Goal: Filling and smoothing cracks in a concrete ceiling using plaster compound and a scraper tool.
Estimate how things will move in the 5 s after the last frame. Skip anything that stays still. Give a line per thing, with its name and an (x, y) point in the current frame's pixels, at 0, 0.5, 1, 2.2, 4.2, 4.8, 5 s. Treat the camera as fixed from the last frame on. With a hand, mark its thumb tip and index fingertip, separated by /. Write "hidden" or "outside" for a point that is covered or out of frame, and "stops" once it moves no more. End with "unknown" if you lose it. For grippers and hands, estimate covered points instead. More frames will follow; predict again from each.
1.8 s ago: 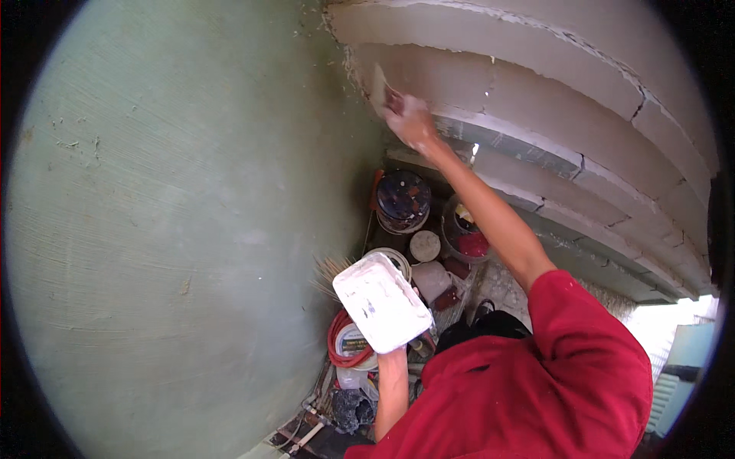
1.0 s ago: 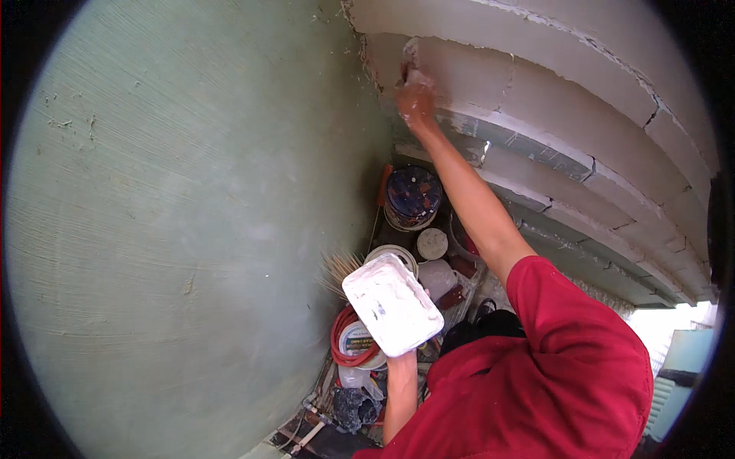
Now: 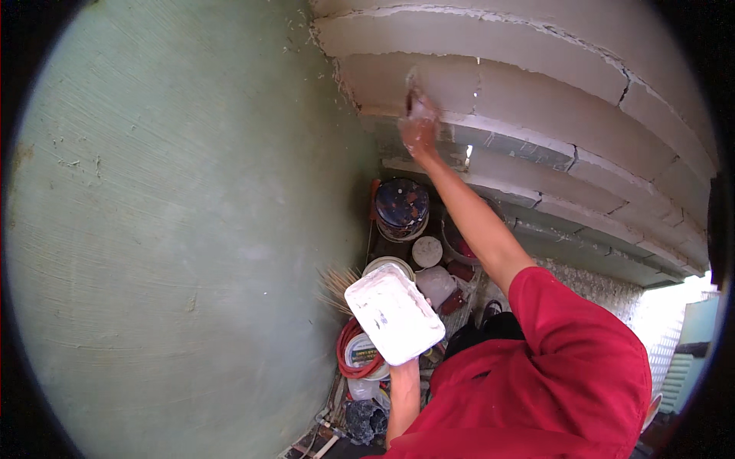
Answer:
white rectangular plaster tub: hidden hidden hidden (448, 329) (419, 331) stops
red plaster scraper: (413, 94) (493, 171) (582, 240) (599, 193) (589, 210) (566, 197) (604, 209)
right hand: (407, 109)/(412, 100) (485, 177)/(487, 175) (577, 249)/(581, 238) (590, 177)/(590, 178) (574, 223)/(581, 205) (562, 216)/(567, 201) (595, 216)/(593, 211)

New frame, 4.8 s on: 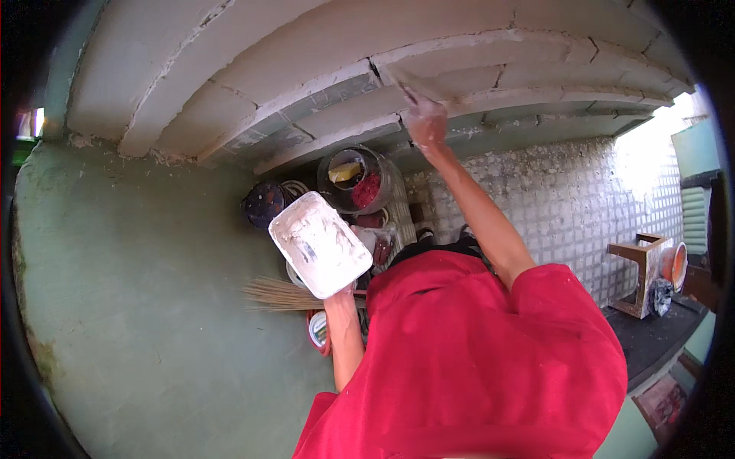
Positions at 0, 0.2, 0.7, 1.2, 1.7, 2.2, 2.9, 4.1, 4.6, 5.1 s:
red plaster scraper: (408, 90) (458, 78) (422, 90) (385, 85) (434, 92) (427, 81) (459, 96) (406, 97) (466, 85) (411, 87)
left hand: (336, 241)/(320, 218) (306, 244)/(315, 216) (315, 236)/(320, 208) (306, 241)/(314, 217) (308, 238)/(320, 212) (307, 243)/(320, 215) (296, 242)/(307, 218) (299, 234)/(307, 214) (298, 235)/(308, 212) (308, 231)/(314, 208)
right hand: (414, 104)/(413, 91) (450, 86)/(452, 85) (418, 103)/(420, 109) (390, 108)/(388, 85) (440, 88)/(438, 90) (420, 78)/(418, 82) (459, 100)/(464, 95) (402, 102)/(402, 96) (459, 93)/(471, 81) (414, 90)/(415, 82)

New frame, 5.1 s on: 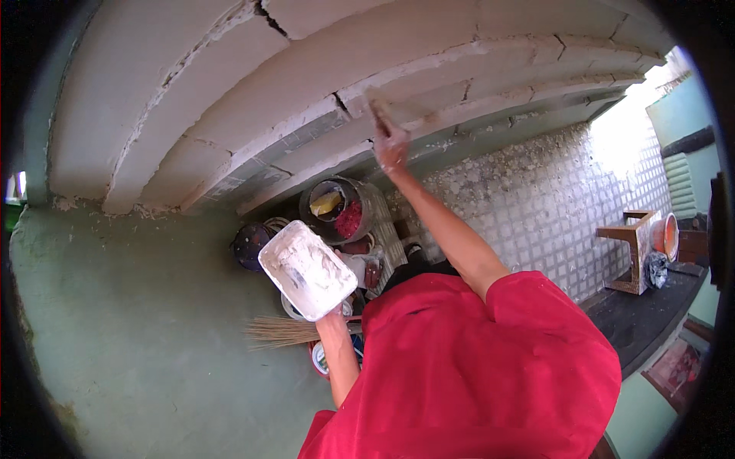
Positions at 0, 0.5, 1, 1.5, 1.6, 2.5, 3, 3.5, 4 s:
white rectangular plaster tub: (308, 270) (318, 271) (313, 275) (311, 280) (311, 284) (301, 284) (305, 276) (307, 270) (318, 265)
red plaster scraper: (379, 115) (432, 97) (376, 119) (359, 127) (355, 128) (336, 149) (322, 153) (398, 122) (427, 117)
left hand: (297, 271)/(300, 248) (299, 276)/(312, 248) (292, 281)/(300, 253) (294, 284)/(298, 261) (293, 288)/(296, 267) (287, 286)/(290, 267) (284, 279)/(292, 255) (288, 273)/(299, 249) (297, 268)/(310, 241)
right hand: (382, 119)/(383, 109) (430, 100)/(435, 95) (376, 125)/(375, 118) (357, 133)/(360, 124) (352, 132)/(357, 127) (330, 158)/(331, 140) (333, 164)/(326, 145) (396, 131)/(397, 121) (425, 122)/(424, 122)

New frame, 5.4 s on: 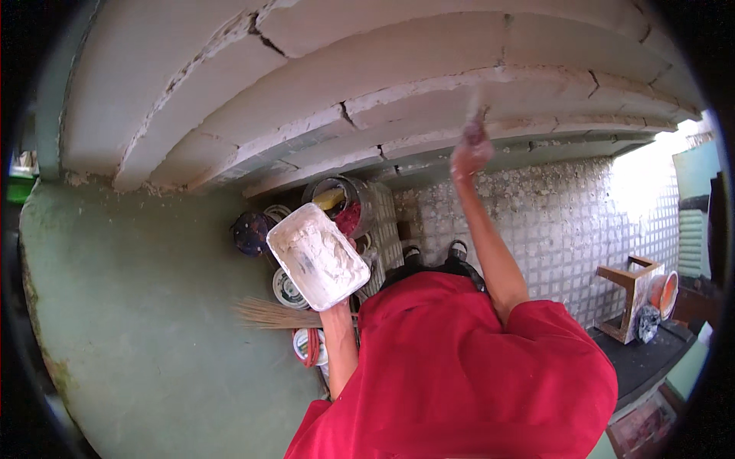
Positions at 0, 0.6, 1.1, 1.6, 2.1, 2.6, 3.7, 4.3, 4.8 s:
white rectangular plaster tub: (318, 257) (298, 260) (290, 271) (271, 284) (282, 266) hidden (387, 238) (349, 240) (317, 237)
red plaster scraper: (475, 120) (411, 125) (354, 133) (347, 151) (366, 150) (351, 149) (388, 225) (352, 231) (361, 187)
left hand: (298, 255)/(316, 227) (277, 260)/(291, 237) (271, 272)/(283, 251) (257, 284)/(267, 263) (264, 267)/(274, 245) unknown
right hand: (470, 119)/(472, 111) (401, 133)/(405, 122) (344, 145)/(349, 123) (343, 161)/(347, 142) (362, 162)/(366, 146) (344, 156)/(346, 147) (390, 224)/(395, 219) (351, 231)/(349, 224) (367, 188)/(366, 179)

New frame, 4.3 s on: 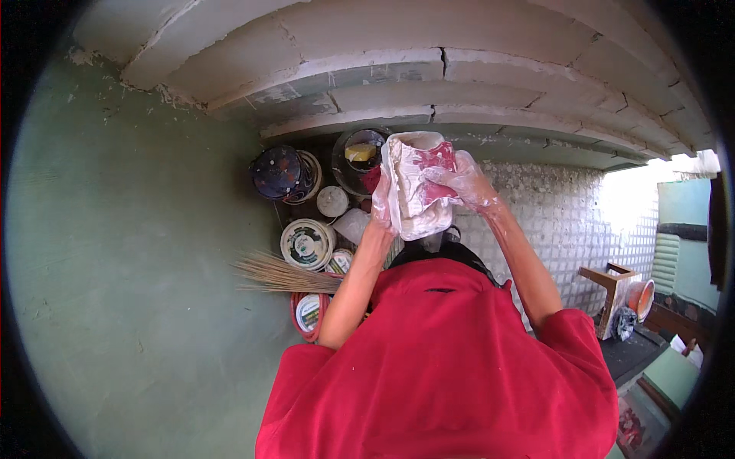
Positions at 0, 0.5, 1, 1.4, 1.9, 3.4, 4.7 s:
white rectangular plaster tub: (416, 186) (365, 183) (328, 231) (337, 209) (328, 228) (318, 236) hidden
red plaster scraper: (425, 176) (434, 134) (403, 93) (392, 98) (392, 89) (418, 97) (422, 91)
left hand: (380, 168)/(415, 154) (326, 178)/(359, 159) (291, 230)/(316, 208) (303, 200)/(333, 184) (291, 227)/(319, 206) (286, 234)/(304, 211) unknown
right hand: (427, 174)/(420, 168) (443, 136)/(439, 128) (394, 95)/(407, 78) (396, 115)/(399, 91) (388, 102)/(390, 78) (410, 116)/(415, 97) (414, 94)/(424, 77)

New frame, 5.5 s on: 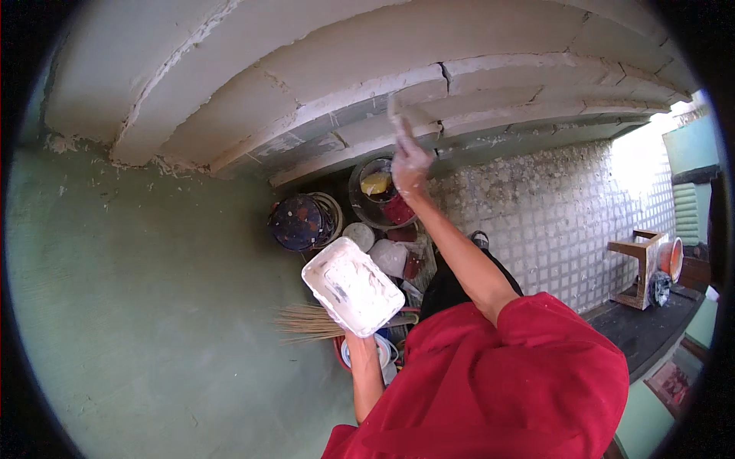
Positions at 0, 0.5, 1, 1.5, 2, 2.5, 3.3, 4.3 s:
white rectangular plaster tub: (353, 287) (360, 271) (420, 211) (462, 201) (491, 182) (482, 189) (404, 216) (368, 249)
red plaster scraper: (400, 122) (384, 137) (443, 210) (482, 189) (516, 179) (499, 193) (462, 144) (377, 143)
left hand: (327, 290)/(335, 268) (322, 281)/(344, 248) (373, 214)/(407, 182) (408, 198)/(448, 165) (441, 179)/(477, 152) (445, 181)/(471, 161) (365, 224)/(392, 192) (333, 255)/(353, 229)
right hand: (398, 141)/(398, 119) (387, 149)/(385, 140) (439, 191)/(440, 188) (489, 194)/(489, 181) (529, 187)/(524, 172) (513, 203)/(503, 185) (469, 146)/(461, 141) (367, 152)/(366, 146)

